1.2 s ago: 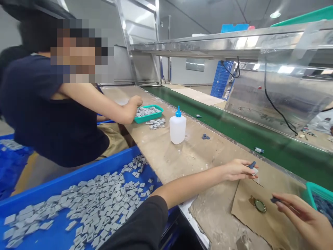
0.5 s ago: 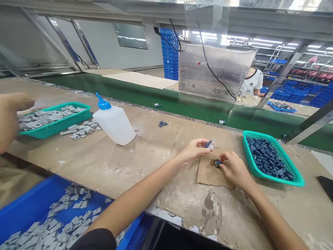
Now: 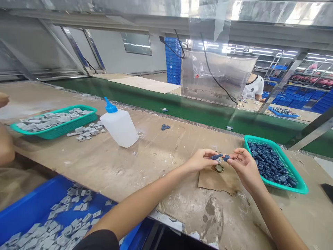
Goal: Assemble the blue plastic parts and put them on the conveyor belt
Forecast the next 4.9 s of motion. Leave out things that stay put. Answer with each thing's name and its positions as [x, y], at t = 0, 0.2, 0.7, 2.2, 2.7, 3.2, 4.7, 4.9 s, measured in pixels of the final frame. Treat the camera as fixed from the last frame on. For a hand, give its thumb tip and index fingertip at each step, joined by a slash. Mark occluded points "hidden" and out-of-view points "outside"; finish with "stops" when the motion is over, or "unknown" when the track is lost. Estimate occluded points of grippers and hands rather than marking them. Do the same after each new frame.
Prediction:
blue and grey plastic part: [216, 158] [217, 159] [220, 160] [214, 127] stops
blue and grey plastic part: [164, 110] [164, 110] [164, 110] [215, 153] [200, 158] [196, 157] [224, 158] [224, 158]
small dark blue plastic cap: hidden hidden hidden [231, 159] [227, 162] [223, 165] [224, 159] [224, 159]
left hand: [222, 165]/[220, 158] [223, 167]/[222, 161] [223, 166]/[223, 163] [213, 150]/[217, 149] [209, 156]/[213, 148] [211, 156]/[212, 151] [223, 167]/[221, 162] [223, 166]/[223, 161]
right hand: [229, 159]/[235, 152] [225, 161]/[231, 154] [223, 164]/[223, 150] [231, 160]/[227, 157] unknown

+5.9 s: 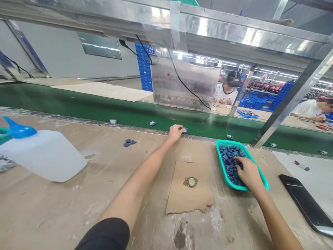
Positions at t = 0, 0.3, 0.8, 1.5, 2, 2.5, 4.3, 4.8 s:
blue and grey plastic part: [153, 124] [159, 131] [168, 142] [173, 170] [182, 178] [188, 181] [223, 137] [223, 137]
small dark blue plastic cap: hidden hidden hidden [192, 183] [194, 173] [193, 177] hidden hidden
blue and grey plastic part: [113, 121] [113, 121] [113, 121] [113, 121] [113, 121] [113, 121] hidden [177, 179]
left hand: [184, 129]/[184, 128] [163, 124]/[164, 123] [166, 139]/[170, 140] [184, 172]/[185, 165] [191, 182]/[191, 174] [194, 181]/[193, 174] [173, 134]/[173, 134] [186, 169]/[186, 162]
right hand: [237, 165]/[231, 160] [237, 161]/[231, 160] [237, 162]/[234, 158] [197, 184]/[196, 182] [194, 177]/[205, 167] [193, 183]/[201, 167] [242, 166]/[241, 161] [200, 171]/[200, 168]

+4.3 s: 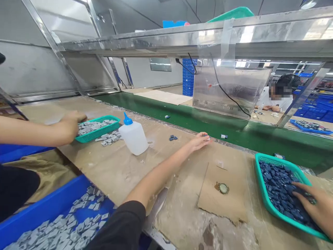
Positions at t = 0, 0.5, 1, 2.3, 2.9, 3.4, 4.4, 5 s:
blue and grey plastic part: hidden [218, 178] [209, 176] [219, 183] [219, 136] [263, 154] stops
small dark blue plastic cap: hidden [235, 178] [230, 178] [228, 179] hidden hidden hidden hidden
blue and grey plastic part: [167, 117] [167, 117] [167, 117] [167, 117] [167, 117] [177, 133] [200, 170] [202, 188]
left hand: [209, 137]/[208, 137] [220, 173]/[221, 166] [218, 174]/[216, 168] [226, 186]/[229, 179] [215, 134]/[215, 131] [199, 129]/[200, 127] [212, 168]/[212, 162] [222, 191]/[224, 178]
right hand: [296, 193]/[294, 187] [236, 179]/[235, 176] [230, 180]/[230, 177] [226, 182]/[241, 188] [292, 193]/[280, 188] [297, 191]/[287, 186] [231, 190]/[227, 190] [230, 184]/[241, 183]

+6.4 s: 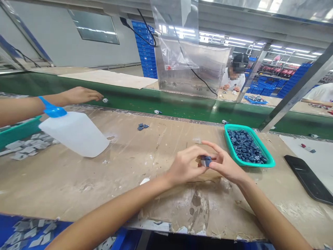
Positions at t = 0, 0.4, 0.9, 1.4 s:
blue and grey plastic part: [204, 161] [194, 115] stops
blue and grey plastic part: [157, 112] [157, 112] [170, 120] [183, 129]
left hand: [208, 164]/[212, 159] [192, 118]/[194, 115] [173, 114]/[175, 113] [187, 130]/[188, 129]
right hand: [210, 165]/[203, 144] [240, 144]/[237, 140] [238, 142]/[234, 139] [224, 148]/[223, 144]

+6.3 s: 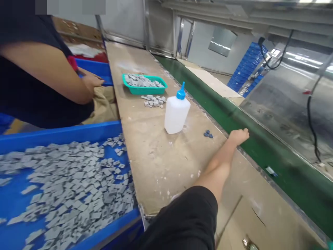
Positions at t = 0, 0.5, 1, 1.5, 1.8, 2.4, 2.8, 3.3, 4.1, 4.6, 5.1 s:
blue and grey plastic part: hidden hidden [251, 209] [260, 229] [261, 236] [265, 243] [268, 236] [267, 230] outside outside outside
left hand: [256, 138]/[252, 133] [243, 144]/[247, 146] [252, 217]/[258, 211] [269, 245]/[264, 228] outside/[264, 233] outside/[266, 241] [279, 237]/[269, 231] [266, 244]/[272, 230] outside outside outside

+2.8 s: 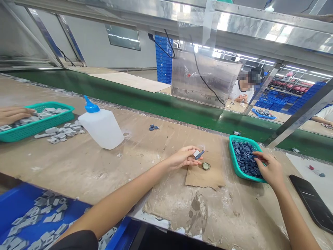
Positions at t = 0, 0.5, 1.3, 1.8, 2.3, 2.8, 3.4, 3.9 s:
blue and grey plastic part: [198, 154] [198, 152] [201, 161] [201, 163] [205, 159] [206, 161] [208, 166] [209, 172]
small dark blue plastic cap: hidden [208, 165] [206, 160] [205, 160] [210, 158] [210, 159] [214, 166] [216, 172]
left hand: [200, 150]/[200, 152] [199, 158]/[201, 151] [203, 166]/[204, 161] [202, 164]/[204, 162] [206, 160]/[207, 157] [211, 169]/[206, 159] [215, 174]/[206, 167] [218, 182]/[206, 173]
right hand: [254, 158]/[251, 155] [210, 165]/[210, 159] [207, 162]/[217, 157] [205, 162]/[217, 163] [208, 158]/[214, 161] [210, 168]/[211, 155] [205, 169]/[213, 173] [202, 176]/[216, 181]

